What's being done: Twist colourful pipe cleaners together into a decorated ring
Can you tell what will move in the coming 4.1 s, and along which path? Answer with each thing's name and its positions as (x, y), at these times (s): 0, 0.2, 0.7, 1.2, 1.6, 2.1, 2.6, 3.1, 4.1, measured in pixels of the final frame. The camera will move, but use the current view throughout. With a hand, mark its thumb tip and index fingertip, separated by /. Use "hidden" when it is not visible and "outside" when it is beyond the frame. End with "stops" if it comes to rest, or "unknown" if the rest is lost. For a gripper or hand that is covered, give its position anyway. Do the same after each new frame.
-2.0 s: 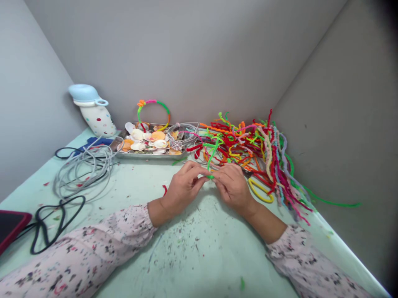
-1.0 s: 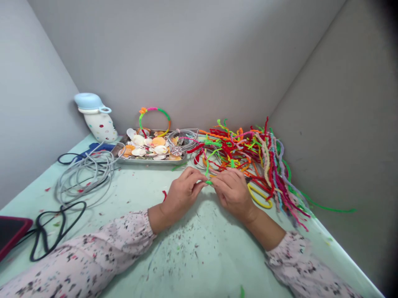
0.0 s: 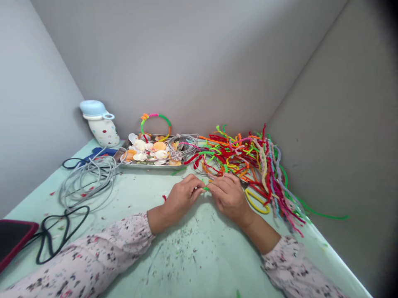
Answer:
wire ring wrapped in red and green pipe cleaners: (205, 170) (205, 168) (205, 166) (208, 167) (207, 169) (212, 164) (208, 167) stops
bright green pipe cleaner: (206, 189) (208, 186) (208, 185) (208, 186) (207, 189) (212, 183) (209, 188) (208, 191) (200, 207)
left hand: (204, 190)/(205, 191) (203, 186)/(204, 188) (203, 186)/(205, 188) (205, 188)/(207, 190) (204, 189)/(207, 191) (200, 182)/(202, 179) (205, 187)/(206, 190) (207, 187)/(205, 193) (207, 187)/(203, 197)
right hand: (215, 191)/(206, 187) (215, 190)/(209, 181) (207, 187)/(207, 184) (208, 189)/(209, 189) (211, 189)/(208, 189) (217, 182)/(216, 179) (214, 189)/(211, 186) (212, 191)/(211, 188) (210, 191)/(208, 190)

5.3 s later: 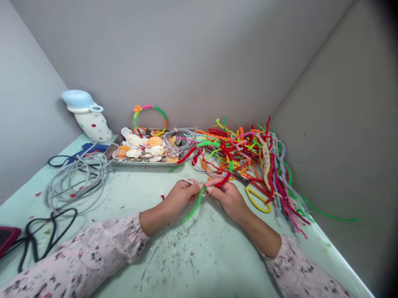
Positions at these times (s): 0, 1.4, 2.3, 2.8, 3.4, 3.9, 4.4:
bright green pipe cleaner: (197, 206) (199, 185) (205, 173) (207, 171) (203, 169) (200, 173) (200, 174)
left hand: (204, 185)/(198, 195) (203, 188)/(199, 190) (204, 190)/(202, 186) (203, 190)/(207, 189) (203, 187)/(204, 184) stops

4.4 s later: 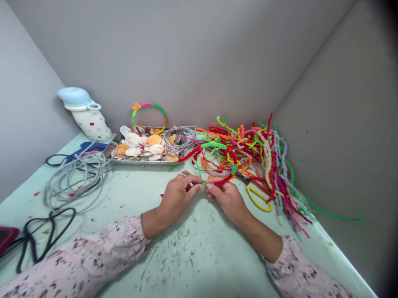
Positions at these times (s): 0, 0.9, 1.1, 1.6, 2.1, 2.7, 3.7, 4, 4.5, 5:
bright green pipe cleaner: (200, 173) (204, 185) (203, 184) (204, 187) (204, 187) (204, 187) (202, 190) (201, 195) (200, 200) (195, 192)
left hand: (202, 185)/(203, 182) (200, 185)/(203, 185) (200, 187)/(203, 182) (200, 185)/(205, 184) (201, 186)/(202, 185) (202, 185)/(202, 184) (200, 184)/(202, 175) (197, 185)/(201, 174) (201, 188)/(202, 182) (200, 187)/(203, 184)
right hand: (208, 184)/(204, 184) (208, 185)/(204, 185) (209, 184)/(206, 184) (208, 184)/(204, 183) (207, 185)/(205, 183) (207, 185)/(205, 184) (210, 182)/(209, 183) (213, 182)/(212, 180) (211, 185)/(209, 183) (211, 185)/(209, 183)

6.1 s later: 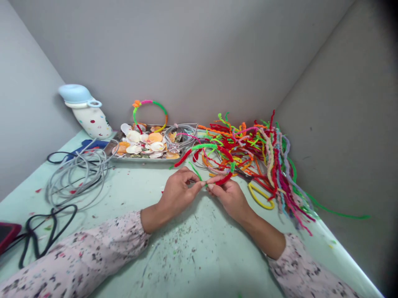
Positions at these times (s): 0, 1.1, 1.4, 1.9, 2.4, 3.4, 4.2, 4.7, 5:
bright green pipe cleaner: (197, 172) (201, 172) (202, 172) (202, 173) (202, 173) (205, 170) (205, 175) (208, 182) (207, 182)

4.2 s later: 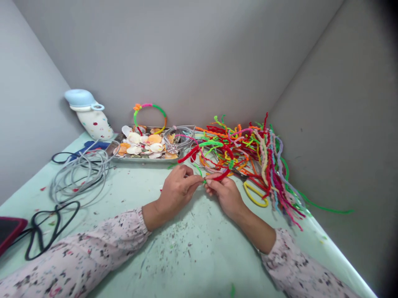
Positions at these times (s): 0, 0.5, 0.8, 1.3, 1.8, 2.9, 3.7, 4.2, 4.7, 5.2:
wire ring wrapped in red and green pipe cleaners: (208, 161) (207, 163) (206, 163) (206, 164) (205, 164) (210, 160) (206, 159) (207, 167) (205, 167) (202, 170)
bright green pipe cleaner: (201, 173) (204, 180) (203, 180) (203, 180) (203, 180) (205, 181) (195, 190) stops
left hand: (200, 181)/(203, 180) (199, 180)/(202, 178) (200, 180)/(202, 177) (200, 181)/(202, 177) (200, 181)/(202, 179) (202, 179)/(202, 184) (203, 179)/(200, 186) (201, 178)/(198, 186) stops

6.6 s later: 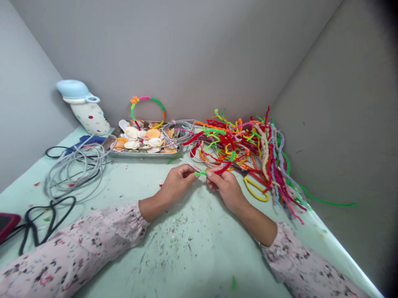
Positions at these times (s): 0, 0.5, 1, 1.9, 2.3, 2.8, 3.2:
wire ring wrapped in red and green pipe cleaners: (211, 152) (211, 153) (211, 153) (206, 157) (202, 164) (200, 164) (196, 168)
bright green pipe cleaner: (199, 174) (202, 172) (205, 164) (203, 159) (201, 162) (200, 164) (198, 169)
left hand: (200, 175)/(200, 175) (200, 174)/(199, 177) (201, 173)/(199, 177) (199, 174)/(199, 176) (199, 175)/(198, 179) (200, 173)/(197, 178) (197, 174)/(188, 183)
right hand: (208, 172)/(208, 177) (208, 172)/(207, 178) (207, 173)/(206, 178) (206, 176)/(203, 175) (206, 177)/(203, 175) stops

